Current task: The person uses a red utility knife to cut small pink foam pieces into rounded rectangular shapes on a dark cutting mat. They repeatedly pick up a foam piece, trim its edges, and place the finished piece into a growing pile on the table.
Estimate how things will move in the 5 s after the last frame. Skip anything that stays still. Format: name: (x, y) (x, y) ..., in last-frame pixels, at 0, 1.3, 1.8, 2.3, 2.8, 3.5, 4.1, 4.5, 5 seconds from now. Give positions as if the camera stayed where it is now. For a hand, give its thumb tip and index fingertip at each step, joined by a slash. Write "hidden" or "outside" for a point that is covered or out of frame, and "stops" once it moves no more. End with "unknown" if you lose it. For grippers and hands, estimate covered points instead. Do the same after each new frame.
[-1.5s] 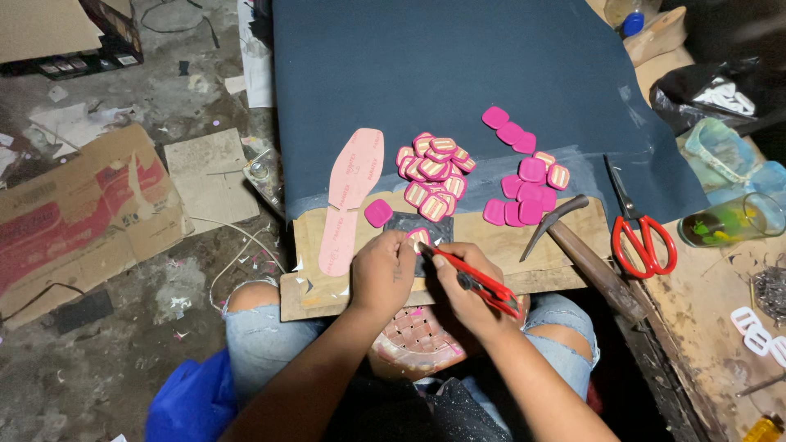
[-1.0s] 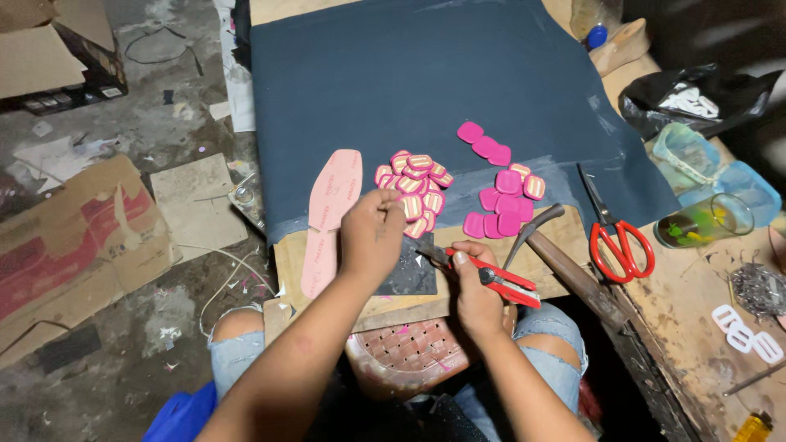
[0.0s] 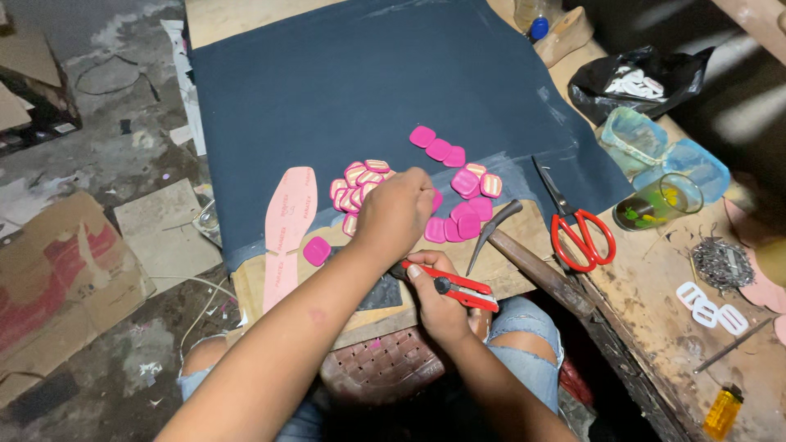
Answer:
red utility knife: (454, 286) (401, 299) (390, 278) (387, 320) (365, 336) (399, 316) (414, 313) (446, 285) (452, 281)
pink foam piece: (435, 199) (342, 286) (339, 285) (337, 282) (340, 281) (345, 277) (348, 279) (351, 217) hidden
left hand: (427, 194)/(425, 187) (337, 304)/(330, 290) (337, 304)/(329, 295) (331, 306)/(324, 297) (330, 311)/(326, 298) (337, 287)/(338, 280) (336, 286)/(335, 280) (339, 217)/(342, 208) (415, 148)/(437, 129)
right hand: (414, 269)/(411, 260) (361, 288)/(366, 273) (350, 283)/(359, 282) (349, 307)/(355, 286) (334, 316)/(333, 297) (360, 306)/(367, 284) (378, 296)/(383, 280) (410, 269)/(408, 258) (415, 264)/(412, 254)

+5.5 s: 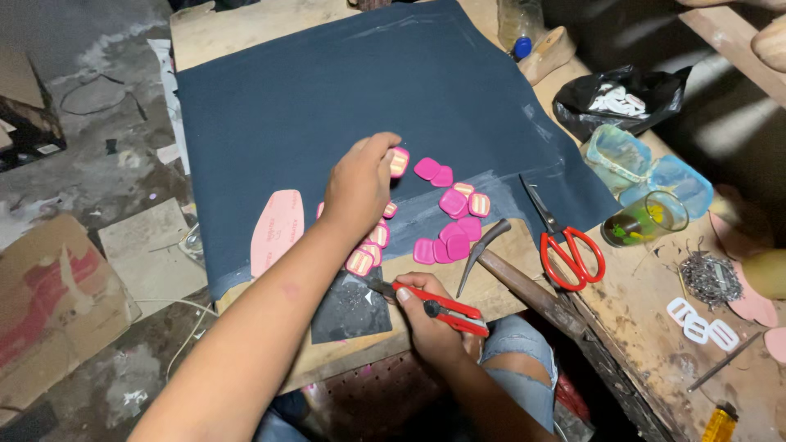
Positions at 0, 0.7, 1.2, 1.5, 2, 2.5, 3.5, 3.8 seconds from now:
red utility knife: (442, 311) (425, 329) (401, 341) (398, 343) (389, 349) (383, 332) (352, 386) (360, 362)
pink foam piece: (398, 162) (344, 321) (340, 323) (341, 322) (338, 322) stops
left hand: (385, 157)/(392, 142) (320, 335)/(322, 312) (331, 353)/(322, 336) (331, 351)/(323, 333) (329, 350)/(321, 334) (330, 347)/(321, 337) (319, 350)/(313, 335) (319, 352)/(310, 333)
right hand: (403, 292)/(400, 281) (384, 316)/(386, 301) (360, 329)/(363, 313) (358, 330)/(363, 313) (348, 335)/(353, 319) (340, 334)/(346, 332) (320, 357)/(319, 341) (326, 349)/(328, 335)

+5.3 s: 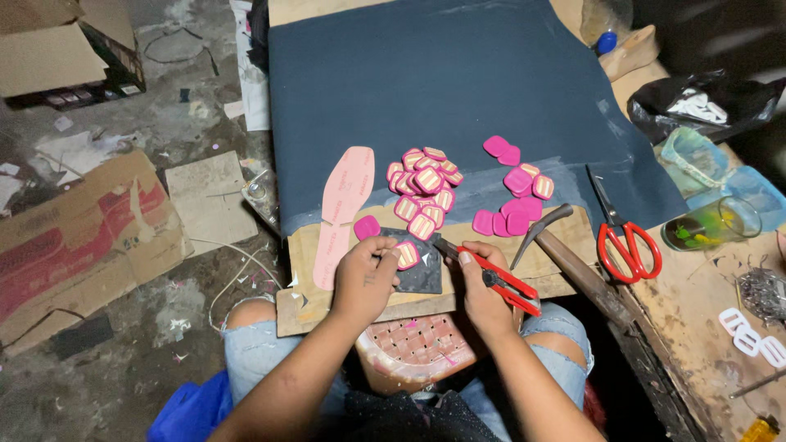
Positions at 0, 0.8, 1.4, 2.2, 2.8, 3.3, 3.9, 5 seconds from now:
red utility knife: (495, 276) (499, 275) (498, 274) (504, 273) (506, 271) (504, 277) (476, 284) (457, 257)
pink foam piece: (367, 227) (368, 228) (397, 231) (443, 151) (433, 156) stops
pink foam piece: (513, 210) (513, 210) (513, 210) (513, 210) (516, 206) (418, 248) (413, 259) (407, 255)
left hand: (398, 252)/(399, 246) (364, 234)/(371, 216) (392, 234)/(401, 217) (453, 141)/(453, 126) (535, 197)/(525, 194) (420, 242)/(422, 231) (413, 279)/(407, 262) (403, 272)/(398, 265)
right hand: (464, 255)/(464, 245) (469, 256)/(467, 247) (467, 256)/(466, 247) (474, 251)/(473, 242) (475, 250)/(475, 241) (470, 257)/(470, 246) (443, 267)/(445, 255) (417, 253)/(421, 254)

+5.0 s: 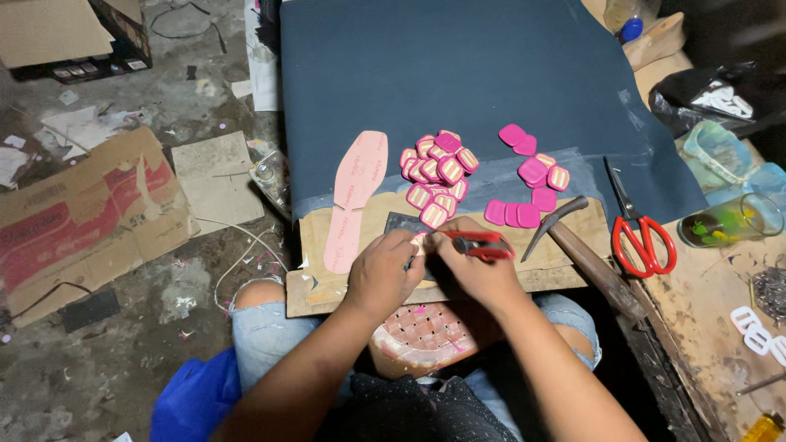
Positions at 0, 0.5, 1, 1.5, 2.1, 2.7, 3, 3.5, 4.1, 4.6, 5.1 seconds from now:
red utility knife: (476, 244) (461, 281) (439, 299) (480, 284) (465, 281) (513, 264) (517, 266) (516, 264) (512, 270) (501, 265) (494, 273)
pink foam piece: (420, 242) (420, 243) (422, 241) (424, 240) (424, 242) (430, 203) hidden hidden hidden hidden hidden
pink foam piece: (495, 212) (495, 212) (495, 212) (495, 212) (495, 212) (495, 212) (495, 212) (507, 205) (422, 247) stops
left hand: (420, 258)/(415, 251) (415, 260)/(409, 251) (410, 264)/(410, 252) (417, 243)/(412, 240) (412, 242)/(409, 243) (426, 201)/(425, 195) (490, 141)/(489, 132) (520, 192)/(529, 187) (430, 262)/(433, 242) (411, 267)/(423, 240) (421, 269)/(416, 255)
right hand: (435, 239)/(438, 240) (430, 261)/(435, 244) (415, 269)/(419, 251) (443, 262)/(448, 248) (433, 266)/(437, 257) (483, 241)/(481, 233) (486, 242)/(484, 235) (489, 241)/(486, 234) (480, 246)/(480, 237) (466, 243)/(465, 232) (459, 253)/(458, 243)

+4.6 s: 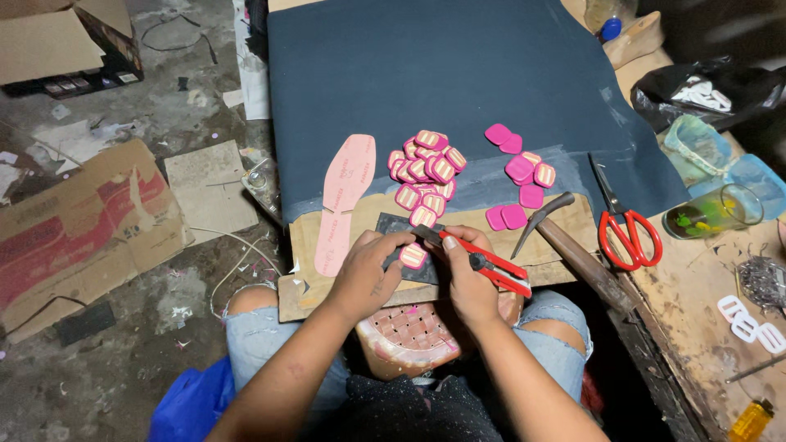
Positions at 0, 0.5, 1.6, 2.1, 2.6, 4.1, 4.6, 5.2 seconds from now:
red utility knife: (485, 262) (479, 269) (456, 254) (444, 281) (450, 279) (498, 261) stops
pink foam piece: (413, 255) (408, 252) (406, 249) (405, 250) (405, 249) (417, 213) hidden hidden
pink foam piece: (513, 216) (513, 216) (513, 216) (513, 216) (513, 216) (513, 216) (513, 216) (469, 197)
left hand: (397, 266)/(408, 239) (406, 268)/(401, 254) (399, 264)/(396, 251) (394, 264)/(390, 252) (393, 262)/(390, 240) (407, 213)/(409, 211) (515, 190)/(516, 180) (476, 197)/(471, 189)
right hand: (451, 241)/(450, 230) (444, 251)/(444, 241) (415, 252)/(418, 250) (411, 265)/(417, 248) (415, 262)/(419, 248) (466, 242)/(465, 232) (470, 241)/(468, 232) (473, 243)/(471, 233)

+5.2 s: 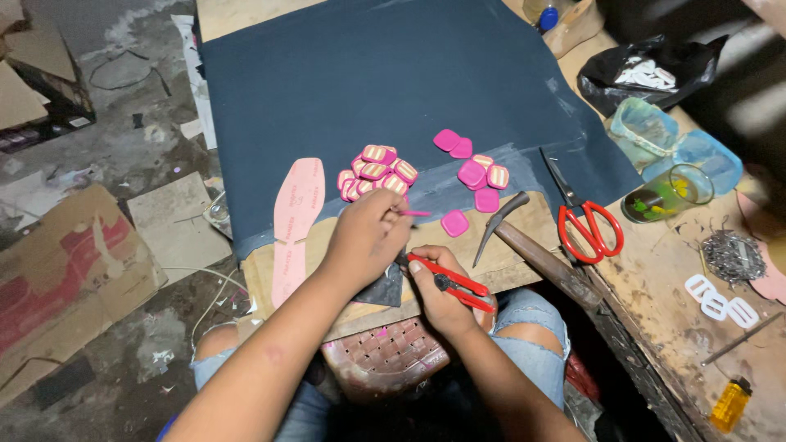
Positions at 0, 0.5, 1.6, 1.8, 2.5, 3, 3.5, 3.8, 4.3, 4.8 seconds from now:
red utility knife: (451, 281) (430, 291) (398, 280) (407, 293) (366, 333) (407, 307) (395, 310) (447, 283) (451, 279) (458, 276)
pink foam piece: (416, 214) (362, 274) (358, 272) (360, 272) (360, 267) (362, 267) (366, 268) (364, 265) (370, 178) hidden
left hand: (404, 224)/(399, 215) (348, 303)/(339, 289) (341, 297)/(336, 288) (337, 298)/(331, 289) (332, 303)/(329, 286) (336, 280)/(335, 276) (337, 276)/(336, 277) (337, 270)/(340, 266) (344, 178)/(346, 175) (360, 242)/(354, 233)
right hand: (416, 266)/(415, 255) (392, 279)/(393, 264) (359, 286)/(363, 282) (365, 280)/(369, 266) (336, 306)/(335, 290) (367, 294)/(370, 276) (358, 300)/(359, 290) (407, 265)/(406, 255) (415, 263)/(413, 252) (423, 261)/(418, 251)

